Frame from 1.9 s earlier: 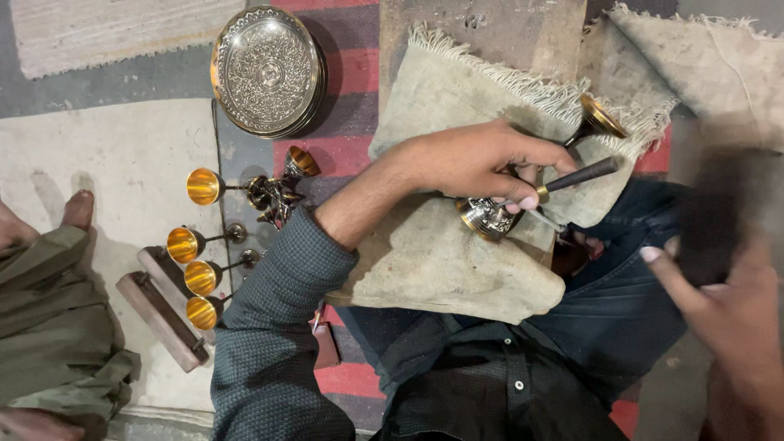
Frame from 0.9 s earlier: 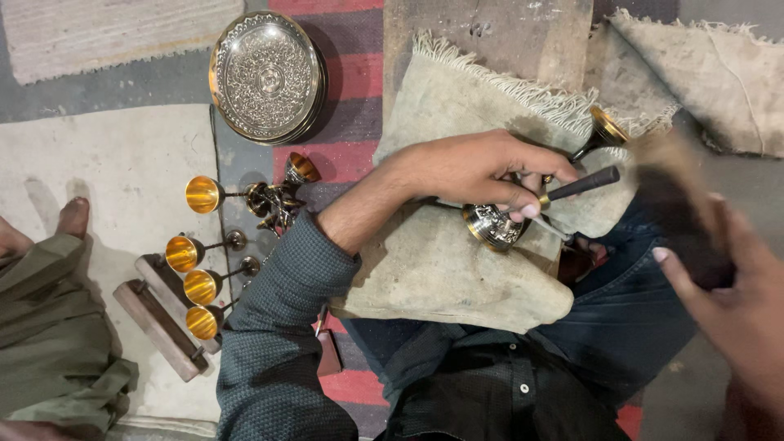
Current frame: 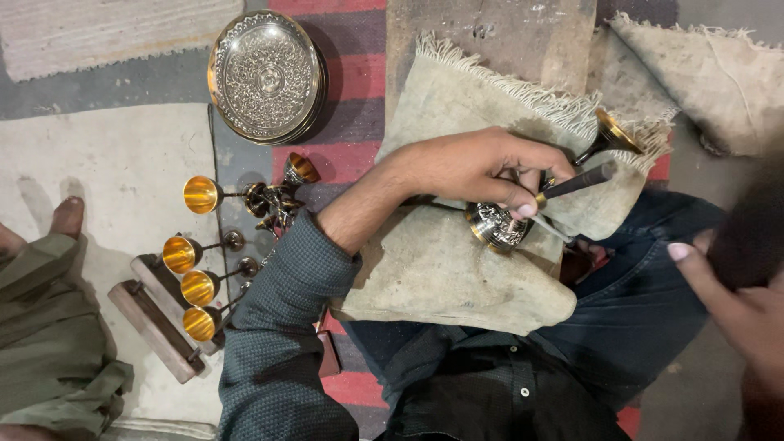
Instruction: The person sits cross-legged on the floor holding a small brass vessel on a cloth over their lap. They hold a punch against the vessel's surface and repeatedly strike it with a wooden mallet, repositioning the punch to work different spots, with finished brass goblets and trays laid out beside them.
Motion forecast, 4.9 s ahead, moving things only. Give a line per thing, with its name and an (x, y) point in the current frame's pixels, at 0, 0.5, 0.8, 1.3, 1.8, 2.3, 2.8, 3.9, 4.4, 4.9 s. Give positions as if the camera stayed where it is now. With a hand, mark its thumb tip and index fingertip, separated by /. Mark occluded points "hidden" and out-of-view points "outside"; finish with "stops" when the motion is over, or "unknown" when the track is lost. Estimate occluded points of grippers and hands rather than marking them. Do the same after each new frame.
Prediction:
dark metal punch with brass collar: (572, 185) (566, 179) (553, 164) (572, 222) (570, 218) (576, 222) (575, 221) (568, 223) (556, 217) (557, 217)
wooden mallet stick: (753, 227) (689, 206) (725, 253) (667, 269) (711, 273) (705, 276) (688, 267) (738, 270) (667, 240) (754, 251)
left hand: (536, 213)/(584, 180) (531, 203)/(572, 170) (528, 209)/(552, 177) (538, 238)/(574, 211) (537, 238)/(568, 210) (544, 239)/(579, 210) (545, 239)/(577, 209) (533, 238)/(567, 207) (528, 236)/(561, 205) (526, 238)/(560, 203)
right hand: (683, 257)/(706, 238) (680, 249)/(716, 206) (651, 302)/(691, 285) (605, 299)/(641, 288) (637, 285)/(682, 270) (642, 287)/(691, 263) (660, 287)/(701, 257) (683, 283)/(706, 262) (689, 276)/(709, 279) (694, 283)/(710, 279)

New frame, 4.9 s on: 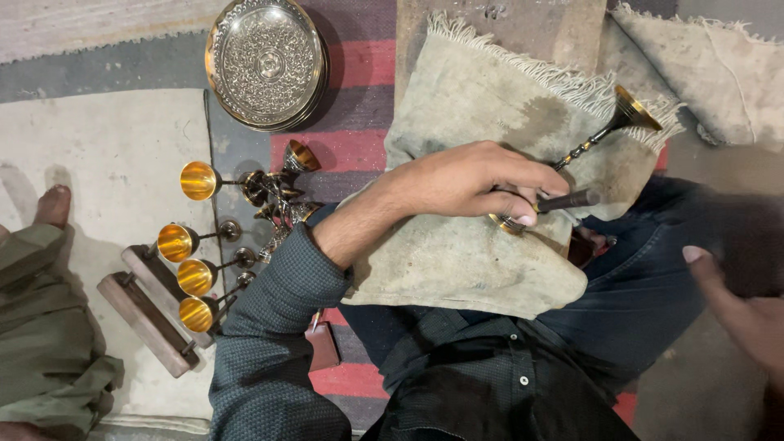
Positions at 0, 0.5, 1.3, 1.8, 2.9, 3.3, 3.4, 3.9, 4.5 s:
dark metal punch with brass collar: (564, 202) (558, 201) (553, 190) (545, 182) (534, 177) (431, 120) (383, 153) (441, 169) (478, 108)
wooden mallet stick: (747, 239) (681, 224) (757, 185) (676, 188) (683, 176) (726, 250) (678, 293) (572, 348) (572, 348)
engraved long-stemmed brass goblet: (566, 160) (566, 160) (566, 160) (566, 160) (566, 160) (566, 160) (566, 160) (566, 160) (559, 145)
left hand: (532, 223)/(566, 189) (530, 220)/(568, 186) (526, 213)/(561, 180) (522, 210)/(557, 176) (514, 204)/(543, 175) (453, 159)/(455, 140) (414, 182)/(412, 164) (444, 201)/(447, 181) (473, 141)/(473, 120)
right hand: (687, 273)/(702, 269) (698, 252)/(710, 242) (704, 234)/(675, 196) (716, 215)/(715, 183) (710, 202)/(701, 162) (696, 311)/(724, 287) (659, 351)/(690, 336) (612, 148)/(664, 124) (612, 92)/(616, 78)

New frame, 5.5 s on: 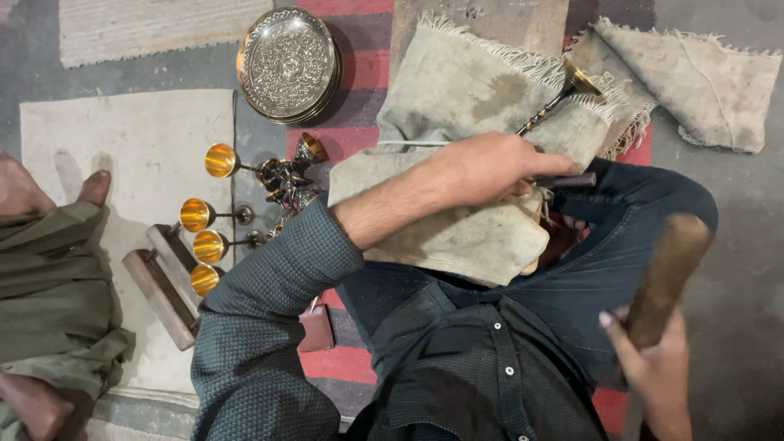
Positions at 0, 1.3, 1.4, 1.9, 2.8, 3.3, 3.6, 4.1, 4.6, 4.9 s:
wooden mallet stick: (664, 284) (670, 241) (653, 235) (682, 242) (646, 238) (706, 239) (646, 233) (726, 237) (654, 219) (730, 214)
right hand: (605, 319)/(633, 307) (613, 273)/(651, 255) (611, 272)/(657, 246) (613, 274)/(655, 250) (618, 274)/(668, 245) (628, 271)/(683, 236) (636, 268)/(685, 249) (661, 273)/(698, 255) (668, 265)/(704, 244) (682, 255)/(719, 236)

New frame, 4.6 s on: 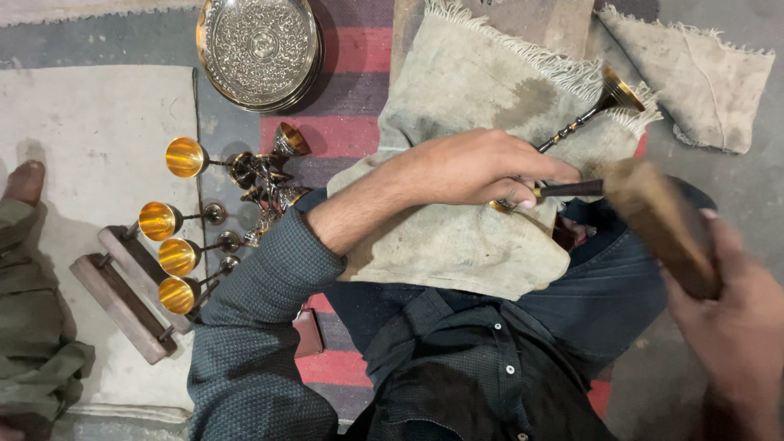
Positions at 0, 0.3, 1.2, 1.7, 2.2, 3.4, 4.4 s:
dark metal punch with brass collar: (568, 190) (565, 187) (558, 178) (550, 178) (551, 173) (534, 158) (544, 123)
wooden mallet stick: (664, 229) (740, 228) (757, 189) (674, 199) (682, 179) (731, 101) (700, 203)
left hand: (535, 209)/(577, 175) (533, 207)/(576, 175) (526, 206)/(568, 161) (524, 200)/(567, 161) (521, 199)/(559, 158) (513, 192)/(550, 150) (534, 161)/(551, 117)
right hand: (661, 265)/(697, 246) (673, 255)/(708, 237) (696, 244)/(721, 219) (695, 219)/(708, 209) (700, 206)/(713, 199) (685, 180)/(696, 162) (659, 268)/(675, 258)

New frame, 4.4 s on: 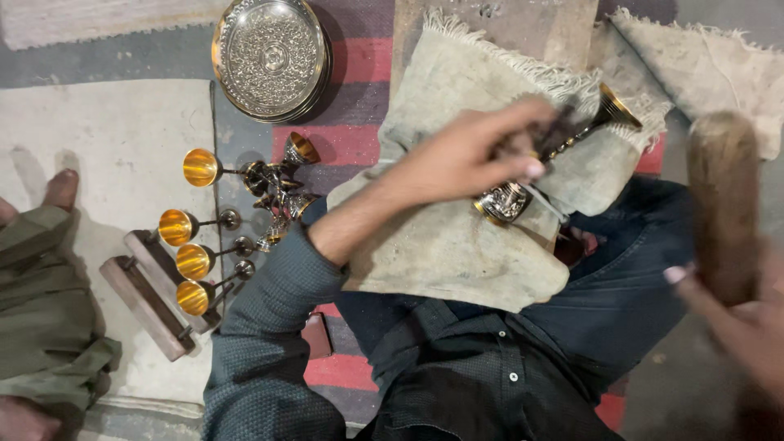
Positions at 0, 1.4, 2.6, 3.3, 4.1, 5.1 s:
dark metal punch with brass collar: (549, 132) (573, 169) (574, 173) (577, 172) (577, 165) (573, 164)
wooden mallet stick: (724, 211) (663, 208) (718, 212) (664, 198) (735, 205) (687, 188)
left hand: (538, 171)/(556, 125) (540, 194)/(582, 157) (540, 200)/(589, 159) (541, 198)/(588, 164) (538, 196)/(587, 163) (535, 191)/(583, 161)
right hand: (679, 279)/(697, 268) (627, 251)/(663, 211) (642, 250)/(675, 227) (658, 253)/(687, 217) (668, 243)/(692, 238) (680, 238)/(701, 239)

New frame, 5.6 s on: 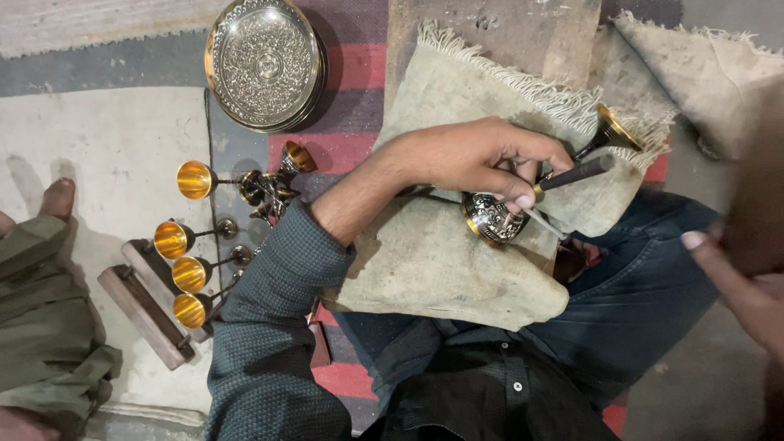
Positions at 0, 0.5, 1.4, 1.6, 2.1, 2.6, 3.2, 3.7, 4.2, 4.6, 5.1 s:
dark metal punch with brass collar: (571, 175) (567, 175) (386, 248) (380, 251) (415, 199) (575, 205) (572, 196) (573, 202) (577, 205) (579, 210) (587, 215)
wooden mallet stick: (757, 196) (760, 214) (574, 360) (574, 360) (576, 262) (622, 309) (675, 265) (697, 272) (668, 261) (658, 259) (641, 258)
engraved long-stemmed brass goblet: (546, 174) (546, 174) (546, 174) (544, 163) (551, 156) stops
left hand: (533, 203)/(582, 171) (527, 201)/(571, 174) (397, 270)/(398, 246) (393, 272)/(394, 249) (425, 238)/(423, 196) (544, 207)/(582, 194) (531, 195)/(575, 185) (531, 206)/(576, 191) (537, 208)/(579, 192) (539, 210)/(578, 197) (546, 208)/(592, 202)
right hand: (703, 251)/(712, 259) (690, 251)/(719, 225) (580, 124)/(627, 110) (589, 86)/(605, 85) (576, 252)/(591, 233) (642, 355)/(656, 340) (599, 277)/(645, 248) (611, 285)/(653, 265) (600, 281)/(637, 259) (606, 283)/(647, 258) (609, 287)/(650, 263)

